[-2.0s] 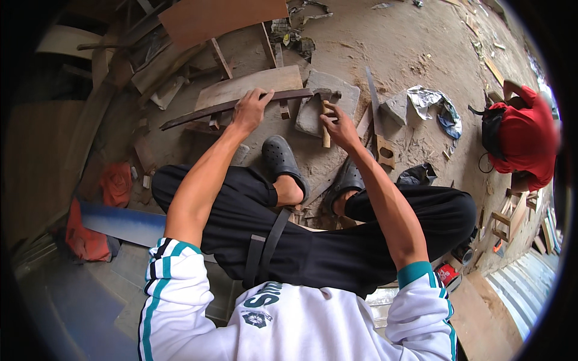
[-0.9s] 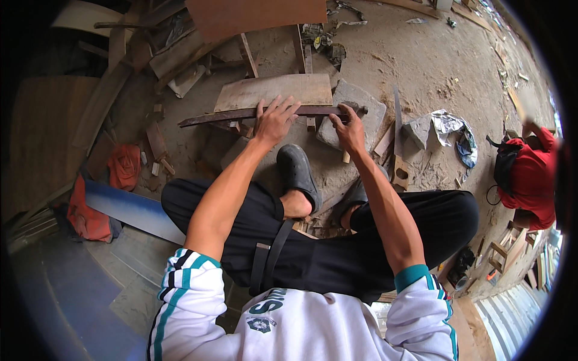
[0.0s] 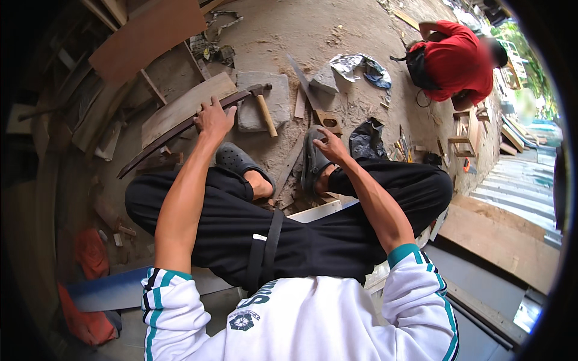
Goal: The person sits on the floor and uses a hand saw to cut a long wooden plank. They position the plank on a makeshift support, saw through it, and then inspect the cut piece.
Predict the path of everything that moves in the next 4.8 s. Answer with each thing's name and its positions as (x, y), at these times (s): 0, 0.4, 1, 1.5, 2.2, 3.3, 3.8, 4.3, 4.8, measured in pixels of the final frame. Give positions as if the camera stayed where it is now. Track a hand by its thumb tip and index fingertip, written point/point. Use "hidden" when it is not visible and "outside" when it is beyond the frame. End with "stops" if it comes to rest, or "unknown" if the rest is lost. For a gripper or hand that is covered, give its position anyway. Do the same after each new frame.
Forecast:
long dark wooden strip: (183, 126) (184, 125) (191, 122) (193, 120) (192, 121) (182, 130) stops
left hand: (233, 108)/(211, 99) (231, 113)/(212, 104) (227, 119)/(214, 106) (227, 119)/(214, 107) (230, 118)/(216, 108) (230, 96)/(219, 103) (231, 93)/(223, 97) (237, 105)/(234, 96) (237, 109)/(237, 98)
right hand: (313, 141)/(318, 129) (332, 131)/(335, 130) (347, 116)/(346, 116) (348, 114)/(349, 115) (344, 111)/(345, 111) (254, 91)/(255, 89) (249, 93)/(251, 94) (248, 94)/(251, 93) (244, 98)/(248, 98)

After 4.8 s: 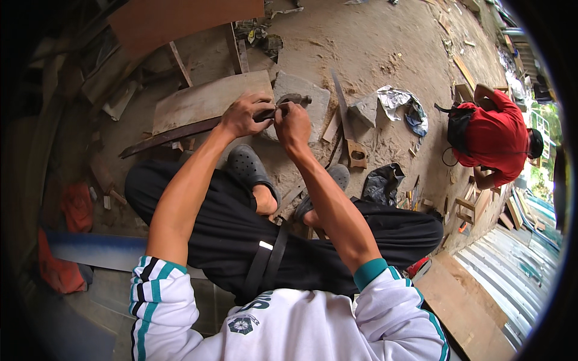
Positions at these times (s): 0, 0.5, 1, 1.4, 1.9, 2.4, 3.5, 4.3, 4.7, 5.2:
long dark wooden strip: (201, 126) (198, 125) (197, 124) (196, 124) (196, 124) (196, 125) (202, 122) (194, 137) (191, 125) (201, 117)
left hand: (267, 119)/(272, 107) (270, 116)/(273, 105) (269, 117)/(274, 104) (269, 116)/(275, 104) (270, 117)/(274, 104) (270, 117)/(274, 105) (269, 115)/(266, 95) (250, 125)/(232, 98) (246, 110)/(231, 89) (189, 103)/(173, 98)
right hand: (279, 109)/(283, 109) (281, 106)/(283, 105) (278, 107)/(282, 107) (279, 105)/(282, 107) (278, 107)/(282, 109) (278, 109)/(282, 111) (330, 158)/(330, 155) (308, 153)/(309, 150) (305, 155)/(304, 152) (250, 156)/(249, 151)

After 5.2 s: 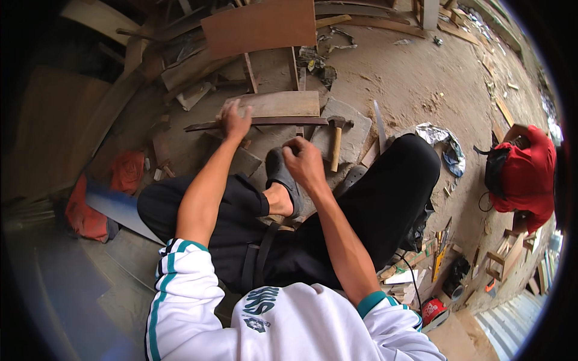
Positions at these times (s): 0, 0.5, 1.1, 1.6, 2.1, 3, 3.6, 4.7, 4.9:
long dark wooden strip: (258, 121) (252, 123) (259, 124) (257, 124) (267, 124) (268, 125) (262, 131) (278, 121) (278, 121)
left hand: (250, 107)/(238, 100) (218, 125)/(217, 131) (234, 119)/(237, 124) (233, 120)/(239, 126) (247, 124)/(259, 133) (229, 135)/(227, 136) (242, 137)/(240, 145) stops
right hand: (288, 149)/(289, 147) (267, 164)/(267, 160) (285, 160)/(288, 159) (304, 130)/(309, 131) (318, 117)/(330, 110) (332, 109)/(342, 108) (260, 136)/(260, 130) (246, 134)/(246, 133) (246, 133)/(246, 133)

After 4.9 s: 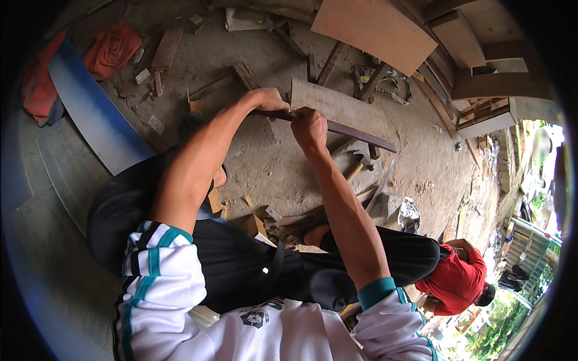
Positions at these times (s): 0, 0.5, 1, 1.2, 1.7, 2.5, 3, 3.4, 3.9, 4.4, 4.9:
long dark wooden strip: (332, 126) (333, 126) (332, 126) (331, 126) (334, 128) (333, 126) (330, 124) (320, 122) (329, 120) (362, 126) (420, 150)
left hand: (288, 110)/(275, 115) (291, 110)/(276, 116) (290, 111)/(276, 116) (290, 111)/(276, 116) (288, 111)/(275, 116) (290, 112)/(276, 116) (287, 111)/(273, 117) (287, 111)/(277, 116) (286, 89)/(270, 93) (328, 70)/(305, 72) (405, 68)/(405, 48)
right hand: (301, 115)/(298, 113) (301, 114)/(299, 115) (298, 115)/(296, 116) (298, 115)/(297, 117) (298, 115)/(296, 117) (298, 114)/(297, 116) (295, 116)/(294, 120) (296, 145)/(294, 147) (392, 178)/(389, 177) (404, 145)/(411, 133) (417, 168)/(422, 168)

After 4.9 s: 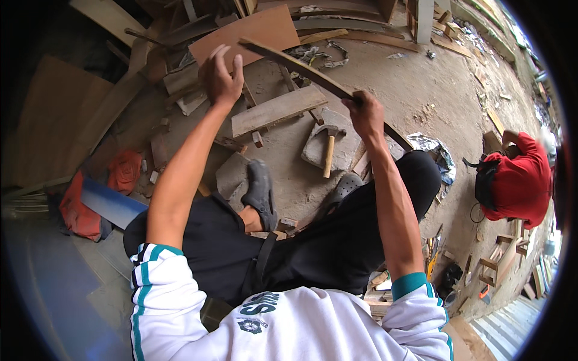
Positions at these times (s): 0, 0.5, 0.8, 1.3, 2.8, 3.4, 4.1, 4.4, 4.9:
long dark wooden strip: (332, 86) (388, 87) (381, 86) (379, 85) (388, 161) (342, 145) (317, 138) (315, 133) (297, 123)
wooden frame with plywood panels: (279, 109) (285, 112) (279, 112) (272, 102) (264, 96) stops
left hand: (239, 58)/(228, 49) (241, 119)/(244, 127) (252, 118)/(264, 127) (242, 109)/(251, 118) (322, 123)/(315, 132) (354, 124)/(358, 131) (308, 124)/(311, 122) (311, 123)/(312, 123) (290, 118)/(289, 118)
right hand: (343, 100)/(353, 96) (398, 130)/(405, 129) (397, 134)/(402, 134) (396, 133)/(402, 133) (395, 163)/(393, 154) (384, 163)/(380, 158) (385, 210)/(387, 210) (364, 189)/(365, 190) (317, 167)/(327, 173)

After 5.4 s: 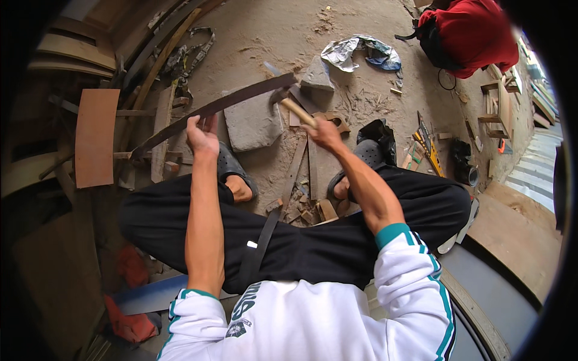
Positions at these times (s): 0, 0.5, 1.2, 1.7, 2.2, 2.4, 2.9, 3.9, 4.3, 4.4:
long dark wooden strip: (212, 107) (244, 105) (242, 129) (235, 129) (235, 126) (230, 127) (241, 121) (251, 121) stops
claw hammer with wooden handle: (295, 108) (380, 118) (375, 132) stops
hand saw with wooden handle: (309, 105) (309, 105) (305, 100) (311, 109) (290, 85) (291, 92) (308, 103) (282, 114) (264, 110) (261, 108)
left hand: (199, 115)/(201, 112) (243, 107)/(239, 109) (240, 130)/(237, 133) (229, 132)/(224, 136) (248, 124)/(231, 121) (268, 129)/(257, 119) (277, 132)/(274, 123) (284, 108)/(277, 104) stops
right hand: (304, 127)/(315, 127) (375, 127)/(383, 138) (335, 136)/(333, 131) (334, 132)/(337, 124) (327, 93)/(331, 97) (330, 96)/(337, 101) (320, 109)/(321, 120) (303, 157)/(312, 164) (299, 163)/(310, 172) (299, 163)/(309, 172)

